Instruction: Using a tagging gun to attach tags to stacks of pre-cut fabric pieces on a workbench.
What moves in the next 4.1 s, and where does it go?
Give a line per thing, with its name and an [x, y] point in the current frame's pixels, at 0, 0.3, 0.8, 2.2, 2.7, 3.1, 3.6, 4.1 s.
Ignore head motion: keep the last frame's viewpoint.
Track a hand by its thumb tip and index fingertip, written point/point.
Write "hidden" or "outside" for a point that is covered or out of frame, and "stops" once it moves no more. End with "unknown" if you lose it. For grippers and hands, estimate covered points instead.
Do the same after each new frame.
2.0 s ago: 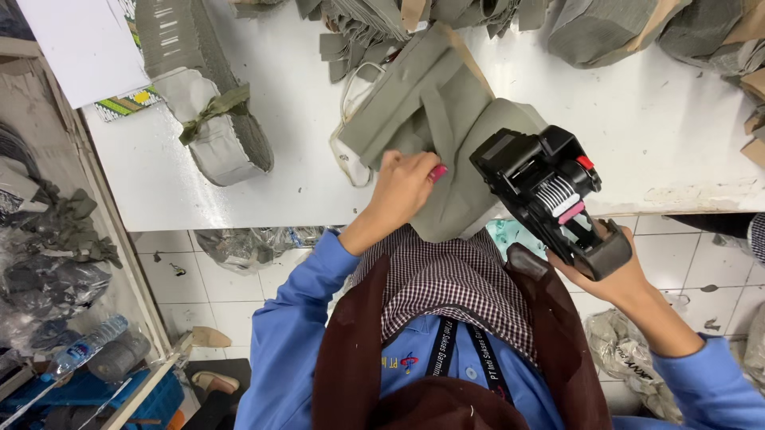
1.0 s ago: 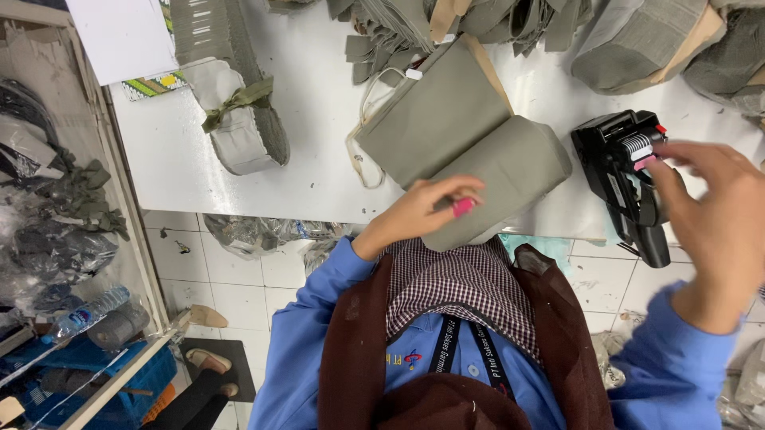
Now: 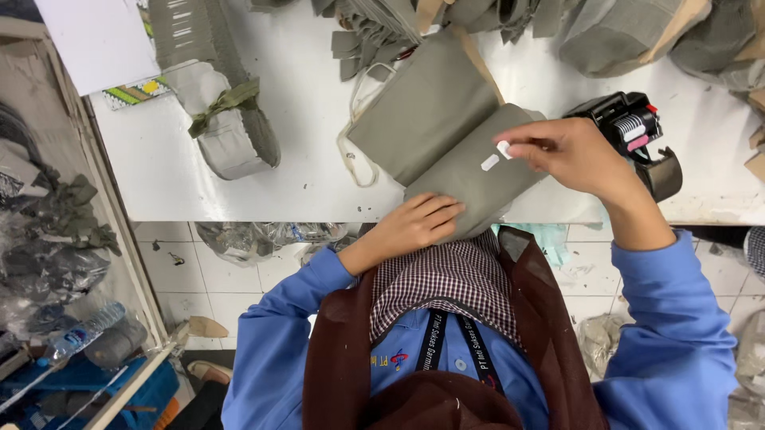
black tagging gun: [624, 141] [624, 141] [624, 141] [624, 141] [624, 141] [624, 141] [625, 155] [550, 247]
stack of grey-green fabric pieces: [447, 134] [452, 135] [456, 136] [459, 134] [456, 129] [463, 131] [469, 136] [460, 140]
small white label sticker: [504, 149] [507, 166] [528, 148] [488, 161] [483, 166] hidden hidden hidden
left hand: [456, 231]/[449, 230] [457, 232]/[451, 230] [362, 144]/[363, 137] [468, 217]/[462, 190] [453, 217]/[439, 178] [457, 207]/[448, 191] [459, 200]/[456, 204] [453, 222]/[452, 207]
right hand: [515, 155]/[505, 145] [520, 167]/[511, 139] [536, 150]/[534, 144] [486, 162]/[500, 165] [526, 140]/[581, 103] [490, 114]/[498, 84] [606, 205]/[617, 197] [552, 297]/[575, 305]

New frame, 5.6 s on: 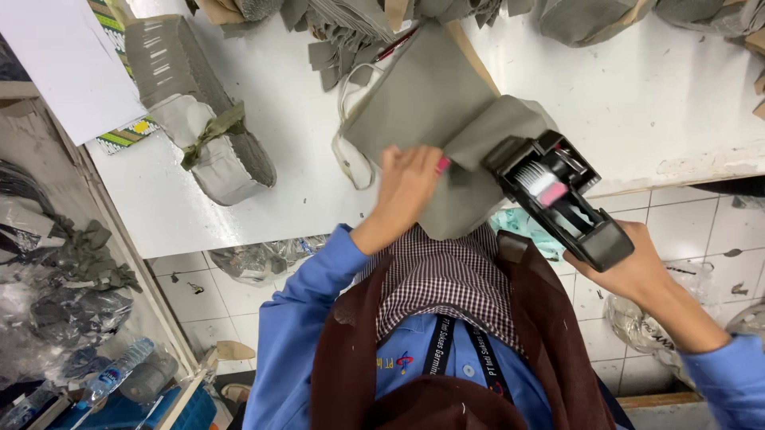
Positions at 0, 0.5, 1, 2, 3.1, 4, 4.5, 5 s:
black tagging gun: [556, 197] [563, 195] [549, 187] [619, 111] [626, 119] [622, 114] stops
stack of grey-green fabric pieces: [442, 129] [444, 130] [448, 128] [458, 127] [449, 136] stops
left hand: [433, 172]/[437, 172] [427, 161]/[428, 157] [456, 185]/[461, 196] [492, 171]/[491, 148] [625, 141]/[629, 120] [620, 130]/[621, 129] [549, 103]/[551, 78] outside
right hand: [570, 258]/[595, 259] [573, 255]/[598, 252] [567, 250]/[587, 236] [596, 171]/[608, 162] [647, 124]/[665, 118] [662, 109]/[663, 114] [605, 253]/[602, 249] unknown

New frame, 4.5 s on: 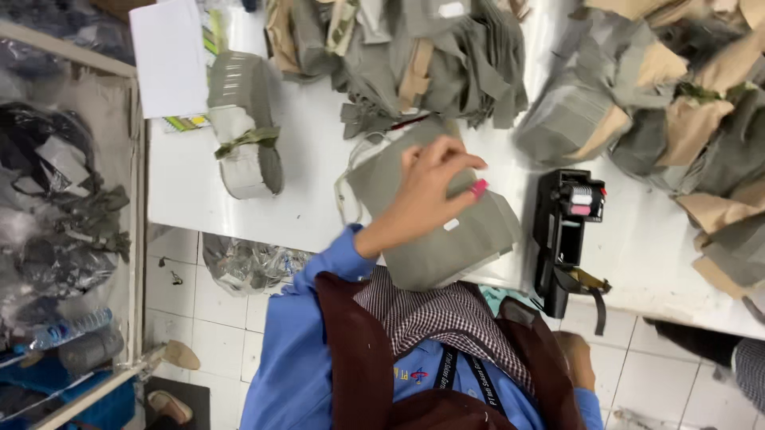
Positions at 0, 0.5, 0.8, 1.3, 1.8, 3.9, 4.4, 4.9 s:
plastic-wrapped pack of light blue label rolls: hidden hidden outside [326, 25] [450, 176] hidden hidden hidden
single light blue label roll: hidden hidden hidden hidden hidden [553, 358] [551, 334] [599, 349]
left hand: [478, 188]/[483, 172] outside outside [284, 36]/outside [443, 225]/[448, 169] unknown

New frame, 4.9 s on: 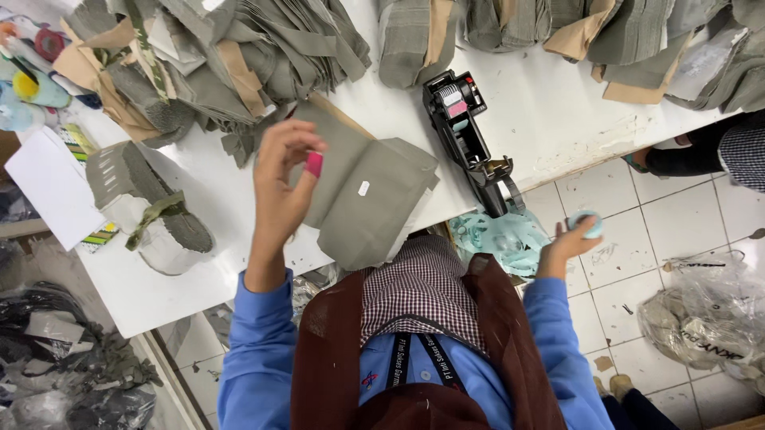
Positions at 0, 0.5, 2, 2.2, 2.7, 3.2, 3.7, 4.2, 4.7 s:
single light blue label roll: [585, 225] [431, 204] [356, 153] [366, 130] [416, 139] [416, 122] [421, 116] [428, 108] [420, 113]
left hand: [316, 160]/[319, 145] [401, 253]/[391, 187] [380, 165]/[369, 177] [384, 144]/[378, 152] [418, 151]/[410, 128] [418, 129]/[422, 101] [454, 83]/[469, 80] [443, 73]/[451, 69] [451, 89]/[462, 88]
right hand: [596, 220]/[604, 235] [440, 198]/[433, 176] [375, 178]/[388, 174] [382, 145]/[386, 140] [463, 98]/[465, 84] [463, 89]/[459, 82] [481, 81]/[482, 79] [648, 181]/[639, 176] [459, 74]/[455, 67]

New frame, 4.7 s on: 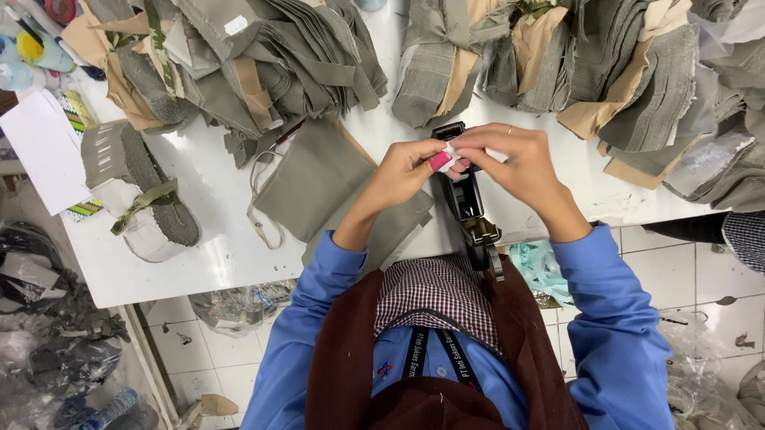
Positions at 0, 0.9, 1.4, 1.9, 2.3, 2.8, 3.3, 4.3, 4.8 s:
black tagging gun: [465, 195] [465, 195] [465, 195] [471, 187] [470, 188] [468, 185] [465, 179] stops
single light blue label roll: [422, 162] [412, 160] [533, 153] hidden hidden hidden [536, 176] stops
left hand: [454, 162]/[464, 162] [376, 152]/[375, 149] [424, 163]/[421, 154] [465, 191]/[463, 175] [453, 191]/[456, 191] [455, 190]/[457, 187] [457, 204]/[462, 188] [450, 196]/[461, 189] [452, 197]/[461, 188]
right hand: [464, 150]/[461, 144] [432, 171]/[408, 149] [519, 186]/[534, 139] [498, 192]/[491, 186] [485, 206]/[495, 191] [481, 205]/[494, 194] [472, 191]/[494, 180] [473, 198]/[496, 187] [485, 183]/[479, 171]

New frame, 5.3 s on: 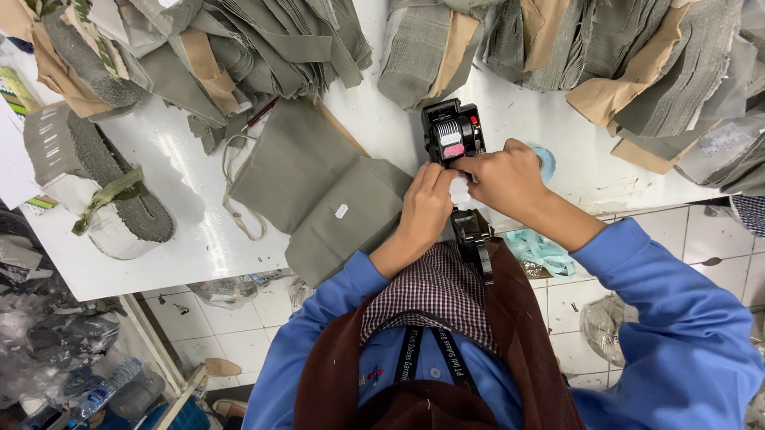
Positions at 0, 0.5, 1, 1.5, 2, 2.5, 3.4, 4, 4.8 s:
black tagging gun: [458, 165] [460, 167] [472, 211] [472, 211] [472, 211] [472, 211] [455, 190] [457, 183] [447, 178]
single light blue label roll: [541, 162] [541, 162] [563, 164] [585, 176] [536, 151] [474, 166] [463, 187] [466, 180] [466, 180]
left hand: [443, 187]/[455, 180] [444, 187]/[456, 178] [461, 216]/[470, 172] [545, 150]/[615, 63] [533, 214]/[523, 97] [484, 197]/[468, 153] [434, 225]/[435, 180] [397, 202]/[457, 173] [310, 267]/[311, 252]
right hand: [476, 187]/[464, 173] [477, 183]/[464, 172] [572, 168]/[582, 151] [620, 214]/[628, 143] [539, 193]/[557, 148] [464, 196]/[476, 150] [456, 178]/[460, 161] [517, 232]/[514, 202] [451, 248]/[485, 213]

